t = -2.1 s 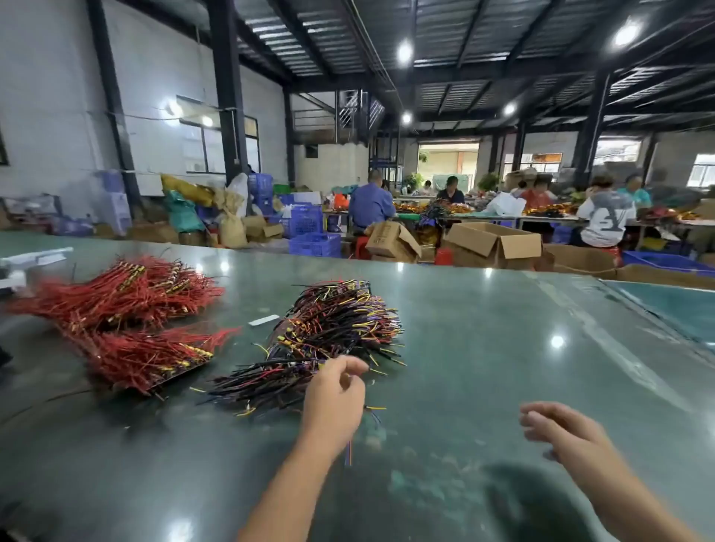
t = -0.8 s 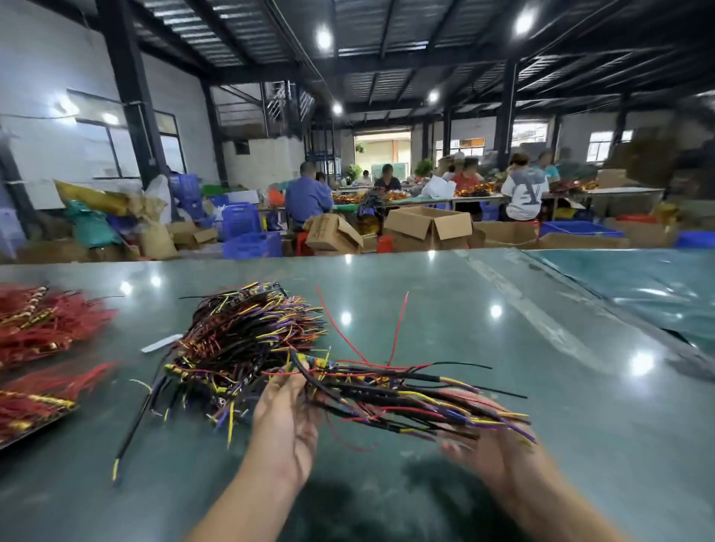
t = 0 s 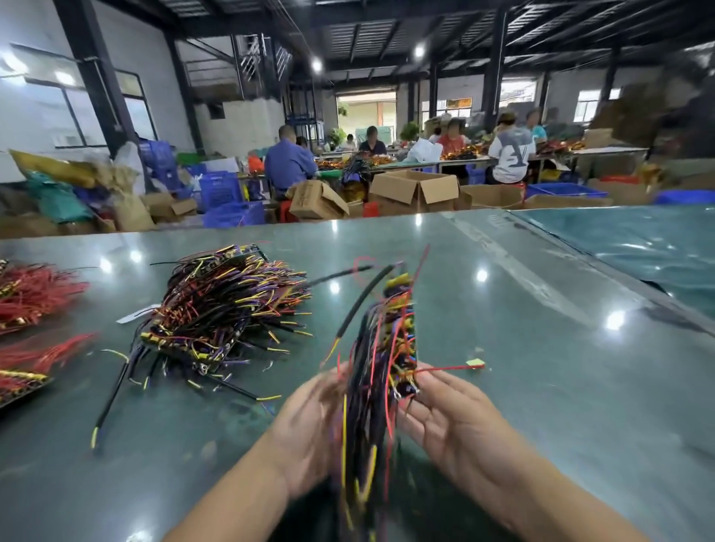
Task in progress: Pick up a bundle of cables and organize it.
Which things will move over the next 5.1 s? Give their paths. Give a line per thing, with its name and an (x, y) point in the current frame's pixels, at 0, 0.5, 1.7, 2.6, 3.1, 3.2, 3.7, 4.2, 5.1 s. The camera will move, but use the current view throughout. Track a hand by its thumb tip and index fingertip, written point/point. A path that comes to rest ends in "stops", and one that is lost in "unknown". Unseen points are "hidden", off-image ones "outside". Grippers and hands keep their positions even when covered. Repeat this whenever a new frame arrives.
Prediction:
circuit board strip with bundle of cables: (382, 369) (389, 351) (330, 371) (319, 385) (298, 378) (259, 365) (233, 370) (244, 372) (244, 372)
small circuit module with black cable and wires: hidden hidden hidden hidden (413, 385) (428, 377) (425, 384) (406, 404) (410, 405)
small circuit module with black cable and wires: hidden hidden hidden hidden (415, 405) (433, 397) (424, 401) (393, 407) (387, 404)
left hand: (358, 375)/(380, 382) (363, 368)/(386, 366) (359, 385)/(356, 369) (362, 395)/(367, 390) (355, 370)/(359, 366) (325, 354)/(328, 344) (275, 332)/(293, 331) (389, 406)/(400, 390) (393, 405)/(403, 396)
right hand: (410, 378)/(386, 367) (383, 388)/(388, 378) (407, 397)/(404, 382) (411, 396)/(405, 385) (418, 384)/(407, 374) (430, 376)/(421, 365) (422, 383)/(419, 379) (395, 402)/(397, 393) (405, 407)/(395, 396)

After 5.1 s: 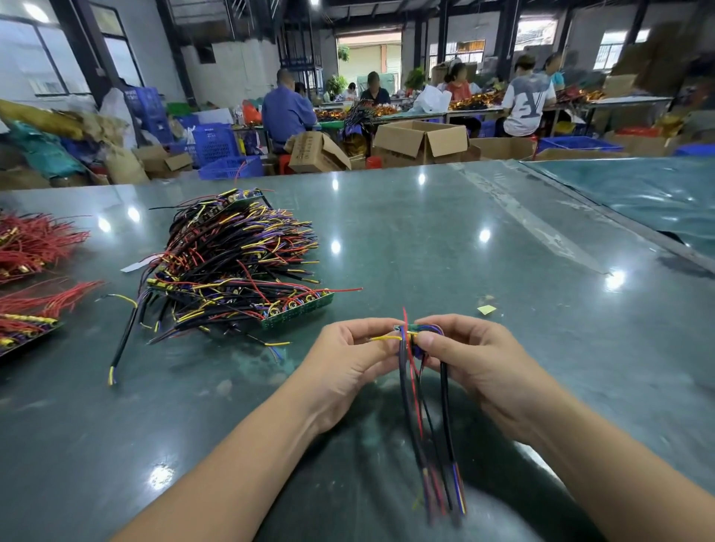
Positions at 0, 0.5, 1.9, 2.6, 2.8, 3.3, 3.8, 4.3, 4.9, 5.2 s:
small circuit module with black cable and wires: (425, 341) (427, 339) (453, 311) (408, 323) (411, 327) (419, 320) (401, 326) (392, 323) (380, 324) (382, 329)
small circuit module with black cable and wires: (403, 339) (403, 338) (327, 315) stops
left hand: (408, 340)/(417, 332) (409, 344)/(415, 332) (320, 325)/(321, 289) (400, 321)/(413, 324) (401, 329)/(411, 328) (402, 323)/(403, 316) (414, 314)/(407, 308) (399, 324)/(393, 322) (393, 323)/(395, 303) (399, 335)/(399, 319)
right hand: (421, 342)/(409, 334) (415, 351)/(411, 335) (459, 315)/(454, 301) (405, 343)/(409, 307) (413, 339)/(407, 313) (452, 300)/(441, 308) (425, 328)/(412, 323) (427, 321)/(427, 316) (432, 323)/(425, 317) (423, 330)/(413, 332)

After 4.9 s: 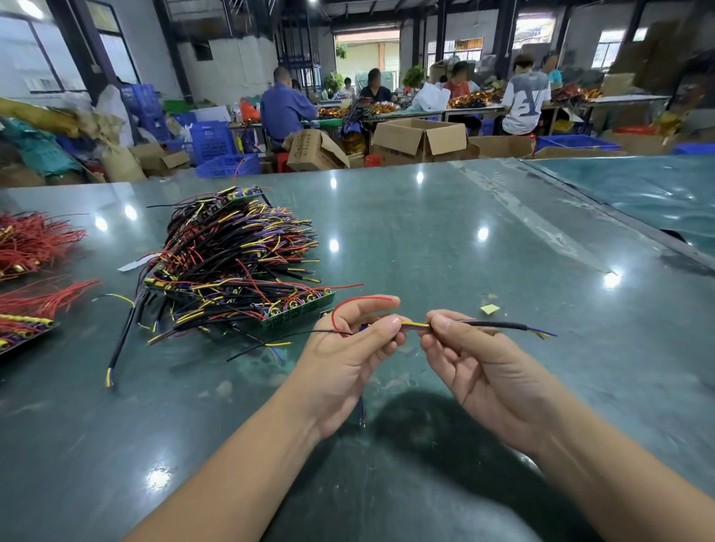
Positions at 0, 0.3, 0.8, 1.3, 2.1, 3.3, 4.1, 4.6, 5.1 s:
small circuit module with black cable and wires: (385, 325) (387, 330) (390, 327) (420, 327) (437, 318) (430, 321) (438, 313) (416, 329) (417, 335)
left hand: (399, 325)/(400, 304) (405, 336)/(405, 320) (408, 324)/(405, 313) (408, 323)/(414, 314) (366, 296)/(384, 288) (320, 280)/(318, 289) (396, 310)/(406, 293) (360, 286)/(385, 289) (294, 272)/(324, 276)
right hand: (439, 324)/(431, 318) (429, 332)/(419, 334) (423, 331)/(418, 335) (433, 326)/(442, 322) (447, 315)/(440, 313) (441, 321)/(434, 321) (452, 316)/(444, 312) (426, 333)/(419, 331) (428, 340)/(419, 338)

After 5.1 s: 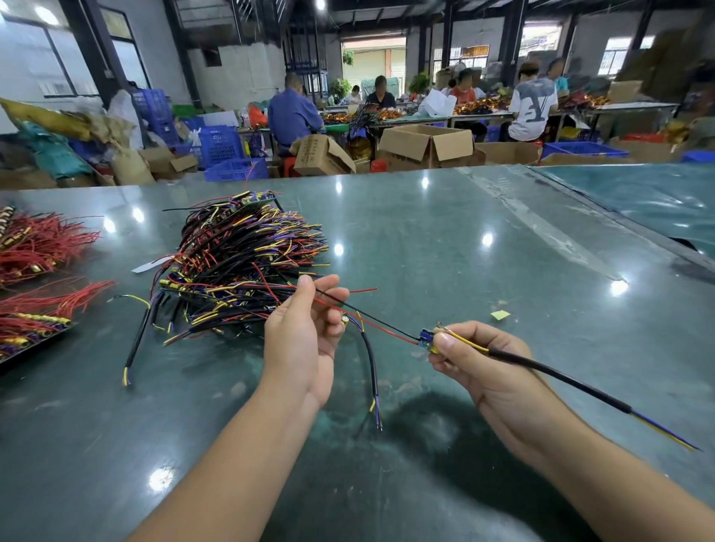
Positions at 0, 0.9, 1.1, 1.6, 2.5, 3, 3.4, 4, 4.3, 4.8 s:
small circuit module with black cable and wires: (430, 340) (437, 332) (413, 320) (378, 315) (371, 307) (404, 312) (418, 323) (396, 307) (432, 329) (555, 255)
left hand: (309, 276)/(338, 280) (423, 325)/(440, 322) (390, 311)/(411, 311) (358, 295)/(373, 308) (347, 294)/(361, 301) (383, 304)/(395, 310) (404, 324)/(406, 318) (381, 310)/(387, 306) (411, 328)/(418, 325) (383, 309)/(398, 310)
right hand: (442, 344)/(433, 343) (445, 338)/(434, 328) (459, 318)/(448, 315) (455, 334)/(460, 347) (530, 294)/(484, 306) (461, 320)/(450, 314) (445, 328)/(439, 331) (415, 351)/(402, 361) (415, 359)/(409, 314) (549, 265)/(536, 252)

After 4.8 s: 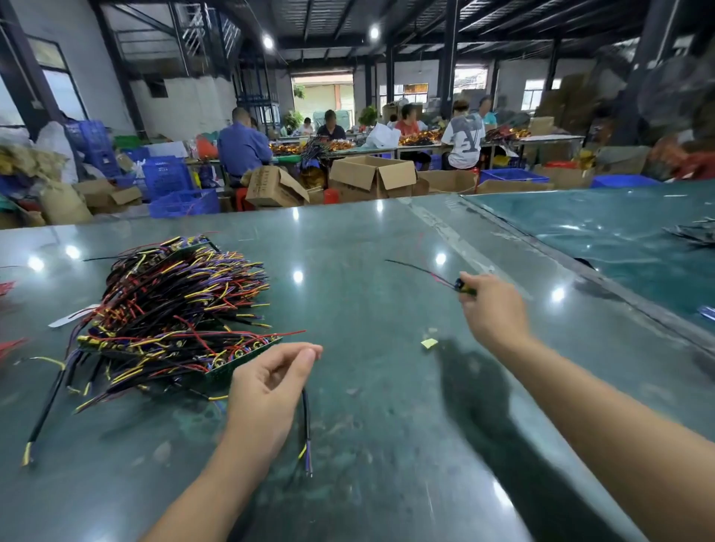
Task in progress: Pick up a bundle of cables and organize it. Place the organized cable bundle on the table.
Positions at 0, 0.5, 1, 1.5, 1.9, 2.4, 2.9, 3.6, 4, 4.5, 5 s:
small circuit module with black cable and wires: (465, 287) (526, 300) (523, 309) stops
small circuit module with black cable and wires: (306, 413) (306, 413) (262, 369) (261, 389) (319, 393) (314, 389) (315, 382) (303, 414) (305, 411) stops
left hand: (310, 353)/(322, 353) (292, 344)/(305, 339) (241, 376)/(274, 348) (289, 382)/(293, 376) (335, 395)/(335, 363) (333, 383)/(336, 357) (337, 383)/(334, 353) (330, 366)/(349, 370) (329, 370)/(344, 371) stops
right hand: (468, 293)/(457, 281) (519, 301)/(527, 293) (283, 431)/(277, 414) (377, 396)/(337, 380) (417, 365)/(398, 356) (385, 363)/(380, 323) (366, 338)/(361, 347) (344, 356)/(335, 365) (356, 346)/(350, 359) (348, 361)/(342, 368) (349, 359)/(346, 369)

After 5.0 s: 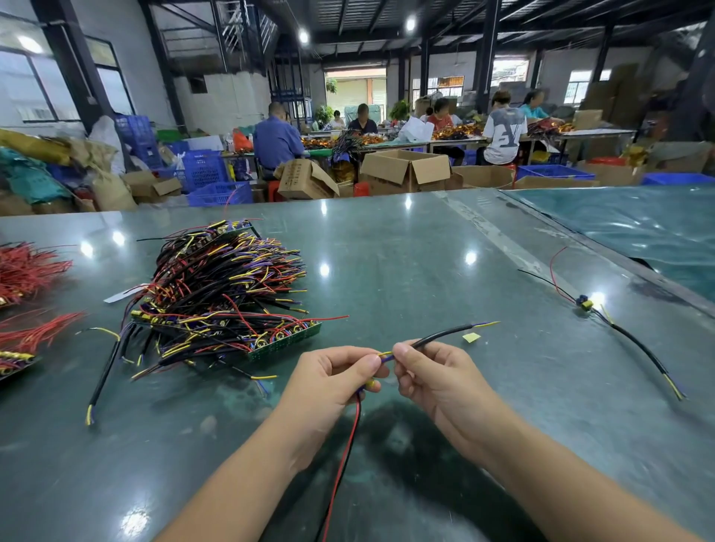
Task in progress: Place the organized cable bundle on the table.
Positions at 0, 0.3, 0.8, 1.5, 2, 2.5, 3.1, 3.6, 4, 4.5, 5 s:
small circuit module with black cable and wires: (364, 386) (366, 387) (367, 390) (379, 364) (397, 330) (346, 340) (385, 382) (389, 386) (394, 381) (402, 394) (407, 406)
left hand: (381, 358)/(392, 354) (383, 363)/(395, 369) (378, 362)/(392, 378) (391, 378)/(392, 364) (377, 355)/(384, 323) (344, 327)/(361, 325) (399, 374)/(411, 377) (405, 394)/(410, 391) (408, 386)/(411, 377) (416, 395)/(419, 391) (430, 412)/(429, 405)
right hand: (393, 346)/(391, 356) (385, 352)/(389, 368) (381, 357)/(382, 370) (401, 333)/(403, 353) (425, 324)/(415, 323) (360, 387)/(346, 358) (380, 356)/(379, 359) (384, 358)/(384, 372) (396, 352)/(391, 361) (427, 324)/(418, 325) (429, 309)/(405, 320)

